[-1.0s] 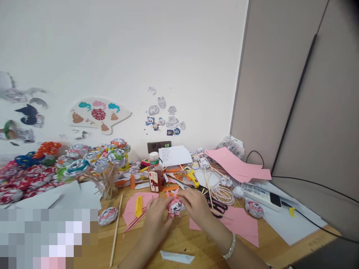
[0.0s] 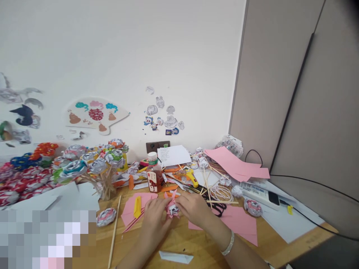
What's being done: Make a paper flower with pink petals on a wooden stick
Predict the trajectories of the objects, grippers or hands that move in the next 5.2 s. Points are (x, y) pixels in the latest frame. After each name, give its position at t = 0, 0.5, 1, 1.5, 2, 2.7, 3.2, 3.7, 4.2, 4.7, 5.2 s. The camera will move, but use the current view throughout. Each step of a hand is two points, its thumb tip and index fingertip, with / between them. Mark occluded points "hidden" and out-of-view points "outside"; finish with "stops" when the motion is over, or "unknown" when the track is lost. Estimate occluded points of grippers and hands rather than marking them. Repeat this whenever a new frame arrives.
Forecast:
thin wooden stick: (209, 201) (210, 205) (209, 206) (210, 208) (208, 213) (207, 213) (205, 211) (208, 213) (207, 208) stops
right hand: (177, 202)/(178, 205) (178, 201)/(177, 204) (178, 202)/(179, 205) (177, 203)/(177, 204) (177, 204)/(176, 205) (173, 214)/(175, 206) (171, 216)/(173, 204) (174, 208)/(175, 205) (176, 204)/(177, 206) stops

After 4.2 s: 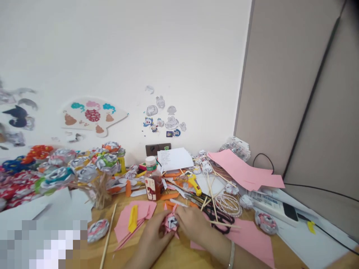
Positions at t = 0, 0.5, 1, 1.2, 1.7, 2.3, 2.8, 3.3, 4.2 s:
thin wooden stick: (211, 222) (212, 223) (213, 224) (213, 223) (213, 224) (217, 228) (215, 222) hidden hidden
left hand: (171, 230)/(174, 214) (172, 232)/(175, 215) (174, 233)/(176, 217) (173, 234)/(175, 217) (174, 234)/(176, 216) (174, 234)/(176, 218) (172, 230)/(173, 215) (174, 230)/(173, 214) (168, 215)/(167, 214)
right hand: (177, 216)/(178, 218) (178, 216)/(179, 219) (180, 217)/(180, 219) (177, 219)/(180, 219) (178, 219)/(178, 219) (178, 218)/(178, 219) (182, 209)/(181, 209) (176, 215)/(174, 218) (180, 216)/(177, 219)

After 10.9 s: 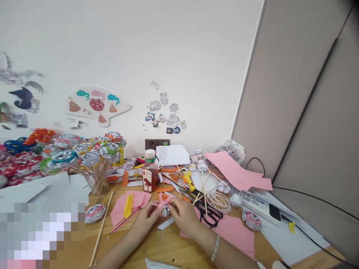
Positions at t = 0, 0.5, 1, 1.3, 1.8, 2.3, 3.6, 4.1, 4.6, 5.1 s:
left hand: (165, 206)/(164, 209) (163, 206)/(164, 204) (163, 205)/(164, 203) (163, 205)/(164, 203) (162, 206)/(162, 215) (164, 205)/(163, 210) (162, 205)/(160, 207) (162, 205)/(158, 209) stops
right hand: (170, 205)/(167, 207) (174, 203)/(169, 204) (173, 200)/(172, 201) (175, 199)/(175, 201) (172, 200)/(172, 197) (174, 201)/(172, 199) (174, 202)/(172, 200) (174, 201)/(173, 198) (171, 206)/(172, 206) (173, 205)/(172, 204)

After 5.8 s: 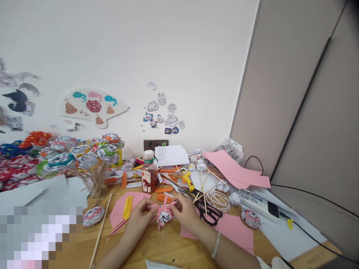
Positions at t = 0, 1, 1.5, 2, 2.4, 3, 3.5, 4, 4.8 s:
left hand: (160, 204)/(155, 211) (160, 206)/(160, 203) (165, 218)/(167, 205) (166, 217)/(165, 205) (166, 215)/(165, 210) (165, 216)/(166, 207) (165, 218)/(166, 208) (164, 219)/(166, 207) (161, 218)/(164, 206)
right hand: (172, 207)/(170, 206) (162, 218)/(165, 207) (162, 217)/(165, 210) (165, 215)/(166, 208) (166, 212)/(166, 210) (165, 213)/(165, 210) (165, 211)/(168, 214) (167, 208)/(170, 213) (167, 209)/(167, 215)

